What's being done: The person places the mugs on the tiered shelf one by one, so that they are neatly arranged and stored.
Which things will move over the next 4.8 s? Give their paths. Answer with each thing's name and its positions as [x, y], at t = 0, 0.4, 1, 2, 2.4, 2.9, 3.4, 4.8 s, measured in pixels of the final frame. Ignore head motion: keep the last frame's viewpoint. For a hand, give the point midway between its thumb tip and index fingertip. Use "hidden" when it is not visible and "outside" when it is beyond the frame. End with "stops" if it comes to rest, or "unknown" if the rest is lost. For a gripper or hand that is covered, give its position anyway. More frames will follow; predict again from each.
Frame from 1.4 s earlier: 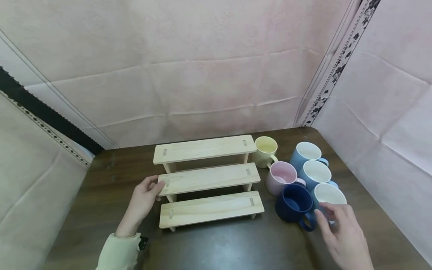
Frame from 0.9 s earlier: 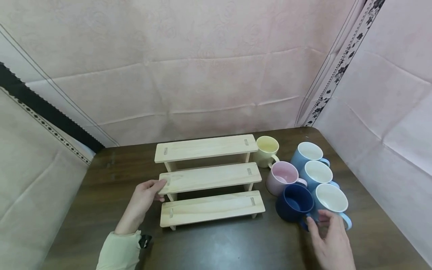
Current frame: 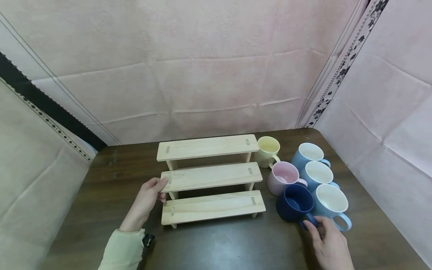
dark blue mug: [296, 203] [296, 203] [295, 203] [297, 203] [292, 191] [271, 174] [234, 151] [199, 134]
right hand: [307, 221] [309, 221] [309, 224] [315, 222] [312, 212] [291, 190] [254, 162] [214, 141]

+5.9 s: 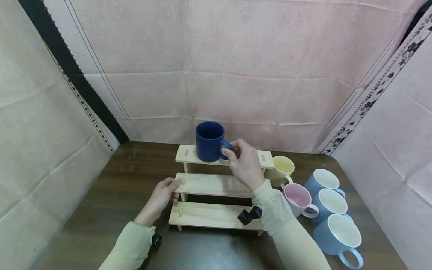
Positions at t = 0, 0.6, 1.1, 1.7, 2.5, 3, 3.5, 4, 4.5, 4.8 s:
right hand: [223, 149] [223, 149] [227, 153] [270, 170] [321, 201] [366, 229] [364, 250] [355, 249] [353, 254] [354, 255]

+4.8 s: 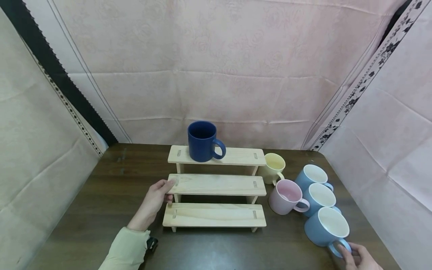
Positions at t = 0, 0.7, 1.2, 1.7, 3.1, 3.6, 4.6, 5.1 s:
light blue mug: [327, 227] [326, 227] [326, 228] [329, 229] [305, 175] [277, 161] [251, 143] [245, 143]
right hand: [343, 246] [344, 245] [342, 247] [348, 247] [323, 191] [292, 172] [265, 152] [258, 149]

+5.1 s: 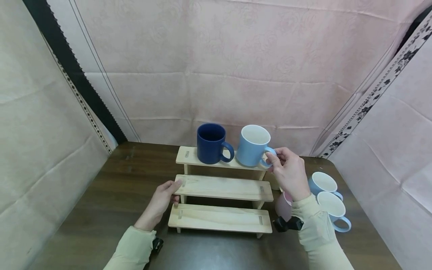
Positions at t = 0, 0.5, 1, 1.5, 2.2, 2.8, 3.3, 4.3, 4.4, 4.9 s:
right hand: [267, 154] [263, 154] [262, 154] [273, 160] [309, 187] [308, 202] [305, 205] [308, 219] stops

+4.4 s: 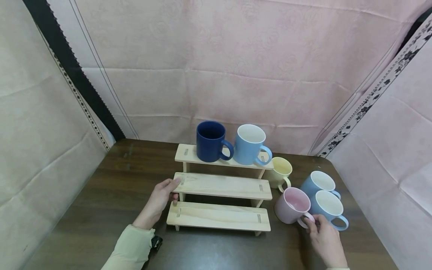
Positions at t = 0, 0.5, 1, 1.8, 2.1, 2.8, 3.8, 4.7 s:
pink mug: [292, 205] [293, 206] [300, 204] [295, 201] [285, 196] [247, 188] [219, 175] [209, 175]
right hand: [307, 219] [306, 218] [316, 218] [314, 215] [304, 212] [265, 198] [236, 183] [226, 182]

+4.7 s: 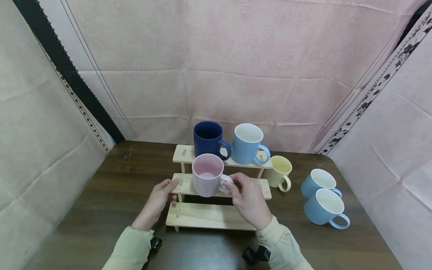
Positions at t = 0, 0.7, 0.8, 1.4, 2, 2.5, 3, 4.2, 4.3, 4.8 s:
right hand: [224, 183] [220, 184] [220, 184] [222, 187] [244, 200] [271, 201] [329, 205] [341, 216] [341, 216] [341, 220]

